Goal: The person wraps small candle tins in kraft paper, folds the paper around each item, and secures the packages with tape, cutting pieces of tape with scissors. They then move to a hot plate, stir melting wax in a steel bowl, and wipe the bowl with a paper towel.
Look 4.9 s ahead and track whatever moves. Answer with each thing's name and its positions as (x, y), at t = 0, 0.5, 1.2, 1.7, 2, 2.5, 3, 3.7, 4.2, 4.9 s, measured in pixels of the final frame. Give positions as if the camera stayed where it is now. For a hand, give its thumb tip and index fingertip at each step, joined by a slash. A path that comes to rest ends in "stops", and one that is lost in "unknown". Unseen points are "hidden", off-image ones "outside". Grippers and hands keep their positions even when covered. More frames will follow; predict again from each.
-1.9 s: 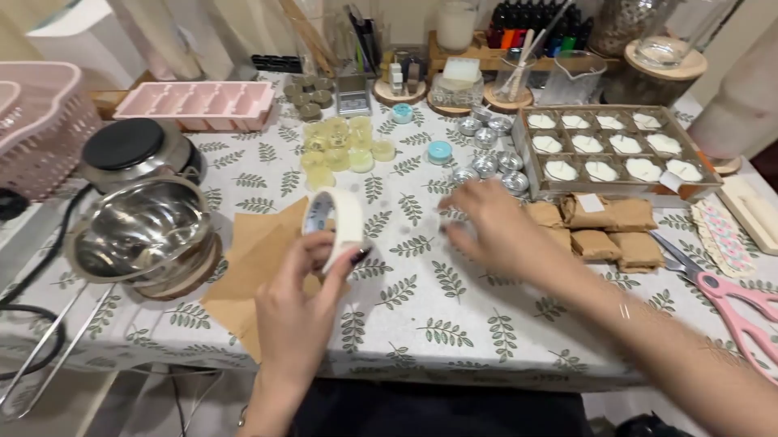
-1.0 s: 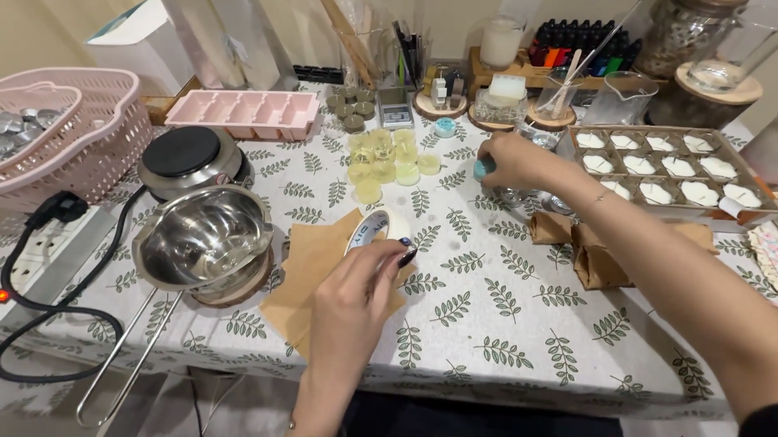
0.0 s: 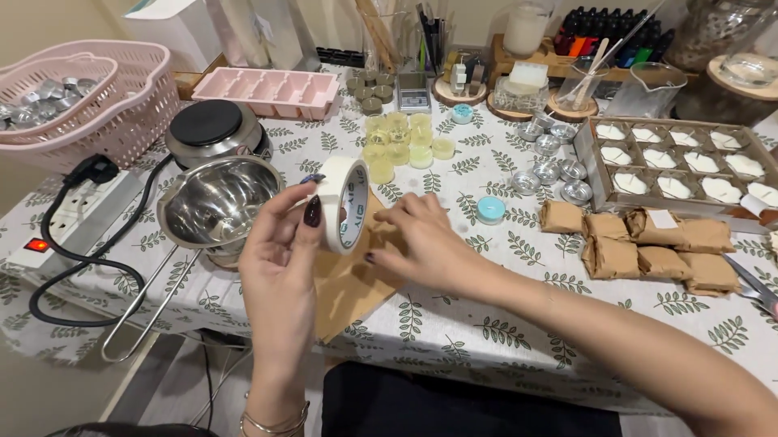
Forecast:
white masking tape roll: (343, 204) (356, 179) (318, 145) stops
plain blue tealight candle: (490, 210) (490, 210) (490, 210) (490, 210) (490, 210) (490, 210) (499, 205) (529, 276) (530, 275) (508, 277)
creased kraft paper sheet: (353, 261) (404, 230) (478, 224) (522, 188) (535, 187) (421, 241) (376, 236) stops
kraft paper wrapping square: (340, 303) (340, 303) (340, 303) (425, 259) (392, 243) (307, 214) (437, 246) (514, 284) (516, 272) (505, 267)
left hand: (317, 214)/(313, 187) (355, 213)/(332, 164) (387, 169)/(364, 129) (434, 271)/(393, 205) (363, 231)/(353, 224) (270, 223)/(254, 217) (397, 247)/(382, 202) (487, 278)/(473, 238) (489, 282)/(476, 241) (512, 308)/(490, 270)
right hand: (376, 254)/(375, 220) (445, 227)/(434, 217) (507, 219)/(497, 204) (539, 207)/(522, 180) (559, 198)/(546, 187) (456, 238)/(451, 236) (491, 213)/(496, 194) (533, 307)/(530, 250) (557, 331)/(551, 315) (529, 276)/(522, 268)

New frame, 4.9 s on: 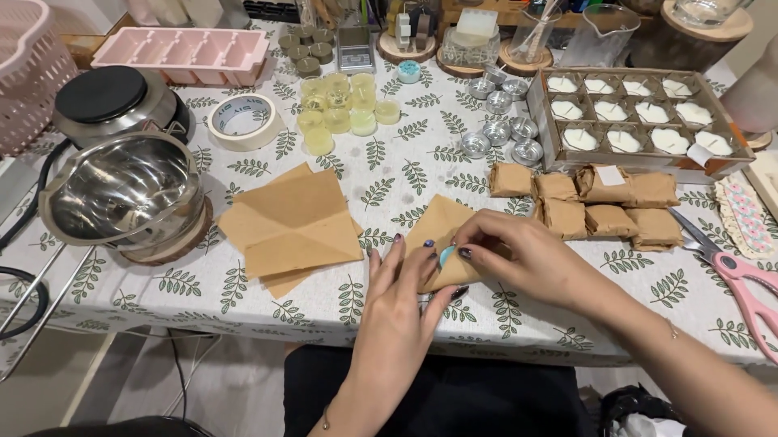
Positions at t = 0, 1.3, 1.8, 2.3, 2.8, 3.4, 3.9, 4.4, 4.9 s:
kraft paper wrapping square: (446, 245) (456, 249) (460, 245) (464, 246) (457, 250) (457, 259) (464, 263) (472, 258) (478, 260)
left hand: (452, 289)/(428, 251) (452, 289)/(452, 260) (445, 298)/(459, 273) (446, 298)/(460, 270) (454, 293)/(464, 268) (448, 296)/(450, 283) (437, 303)/(430, 242) (453, 276)/(463, 251) (462, 285)/(466, 256)
right hand: (470, 252)/(465, 244) (462, 247)/(445, 236) (453, 199)/(448, 193) (444, 220)/(428, 206) (459, 225)/(453, 221) (478, 300)/(466, 278) (469, 310)/(462, 293) (474, 318)/(461, 288) (535, 264)/(525, 239)

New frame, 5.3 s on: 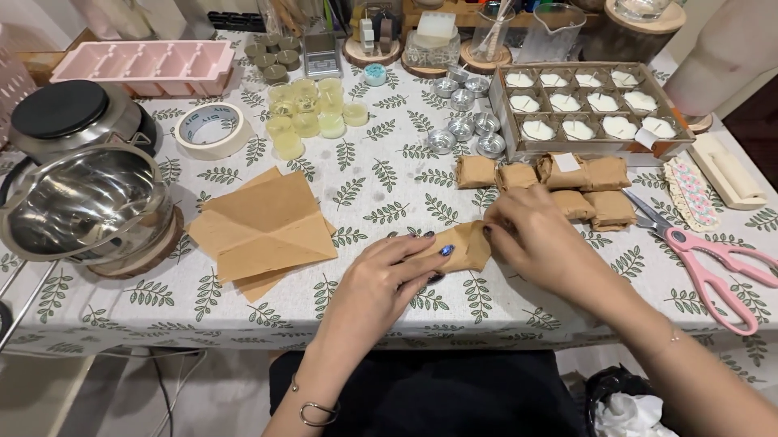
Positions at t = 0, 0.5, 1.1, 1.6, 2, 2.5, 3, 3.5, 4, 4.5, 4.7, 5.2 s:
kraft paper wrapping square: (452, 249) (447, 250) (412, 257) (411, 260) (413, 263) (421, 264) (411, 265) (404, 262) (407, 260) (408, 259) (408, 260) (425, 259)
left hand: (431, 280)/(442, 256) (430, 279)/(439, 258) (431, 273)/(396, 230) (429, 274)/(397, 216) (425, 277)/(393, 217) (424, 279)/(400, 226) (421, 296)/(385, 228) (363, 254)/(347, 233) (377, 261)/(343, 226) (367, 262)/(331, 221) (358, 255)/(336, 220) (401, 243)/(388, 214)
right hand: (490, 230)/(492, 218) (466, 216)/(464, 201) (424, 247)/(411, 226) (428, 252)/(413, 238) (429, 252)/(414, 220) (424, 243)/(412, 224) (428, 275)/(420, 247) (426, 272)/(418, 246) stops

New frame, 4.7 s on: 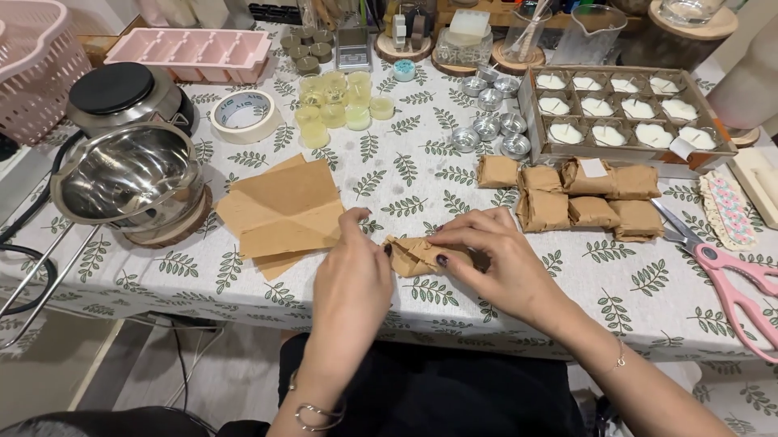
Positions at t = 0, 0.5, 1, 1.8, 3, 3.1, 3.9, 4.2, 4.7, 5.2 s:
kraft paper wrapping square: (423, 256) (440, 256) (461, 255) (448, 245) (446, 261) (449, 262) (450, 252) (453, 250) (453, 253) (460, 250)
left hand: (374, 247)/(355, 211) (417, 238)/(406, 208) (448, 242)/(434, 208) (473, 244)/(428, 200) (437, 276)/(436, 247) (437, 274)/(441, 244) (457, 275)/(453, 235) (452, 272)/(452, 230) (460, 280)/(455, 234) (453, 269)/(454, 225)
right hand: (445, 266)/(433, 241) (445, 266)/(435, 242) (448, 260)/(460, 189) (459, 257)/(457, 240) (456, 245)/(456, 236) (459, 244)/(465, 229) (467, 258)/(464, 250) (469, 269)/(468, 252) (471, 266)/(467, 256) (730, 146)/(733, 129)

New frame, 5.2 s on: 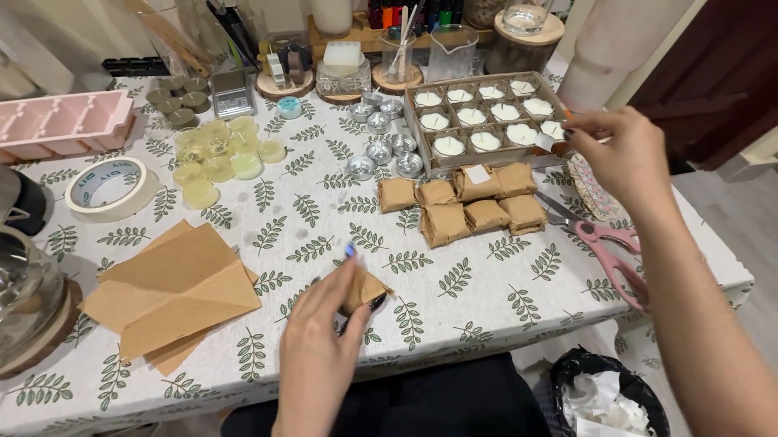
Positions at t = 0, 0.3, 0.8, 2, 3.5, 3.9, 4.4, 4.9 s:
creased kraft paper sheet: (177, 289) (177, 289) (177, 289) (177, 289) (177, 289) (177, 289) (191, 285) (231, 251)
kraft paper wrapping square: (363, 290) (366, 288) (361, 288) (353, 289) (440, 181) stops
small piece of white tape: (545, 141) (542, 142) (368, 272) (354, 276) (442, 172) stops
left hand: (365, 307)/(356, 263) (364, 304)/(352, 261) (361, 307)/(348, 268) (364, 308)/(327, 251) (441, 197)/(444, 158) (373, 156)/(368, 97) (184, 317)/(159, 290) (166, 307)/(95, 281)
right hand: (576, 134)/(575, 119) (554, 139)/(557, 132) (377, 267)/(375, 262) (365, 281)/(361, 257) (533, 300)/(521, 287) (528, 229)/(523, 211) (263, 248)/(267, 228) (254, 210)/(251, 198)

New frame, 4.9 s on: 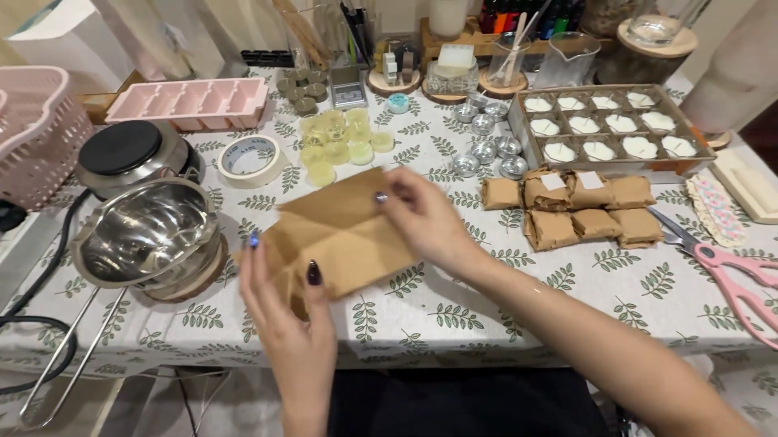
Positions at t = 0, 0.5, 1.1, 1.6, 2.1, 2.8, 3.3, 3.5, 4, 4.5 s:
speckled blue tealight candle: (397, 103) (397, 103) (397, 103) (403, 103) (399, 164) (427, 255) (428, 256) (428, 256) (428, 256) (428, 246)
creased kraft paper sheet: (344, 234) (441, 246) (435, 260) (435, 261) (431, 266) (427, 265) (430, 264) (430, 265) (420, 251) (423, 248)
left hand: (312, 272)/(262, 240) (355, 278)/(331, 245) (425, 296)/(396, 237) (407, 279)/(369, 215) (398, 280)/(364, 221) (390, 278)/(374, 226) (392, 276)/(377, 228) (385, 273)/(380, 231) (433, 309)/(397, 240) (429, 271)/(401, 216)
right hand: (380, 199)/(377, 189) (470, 219)/(470, 218) (425, 170)/(428, 150) (398, 115)/(416, 98) (400, 183)/(405, 157) (439, 277)/(428, 242) (467, 306)/(454, 244) (472, 316)/(460, 270) (454, 286)/(450, 268) (454, 254)/(447, 251)

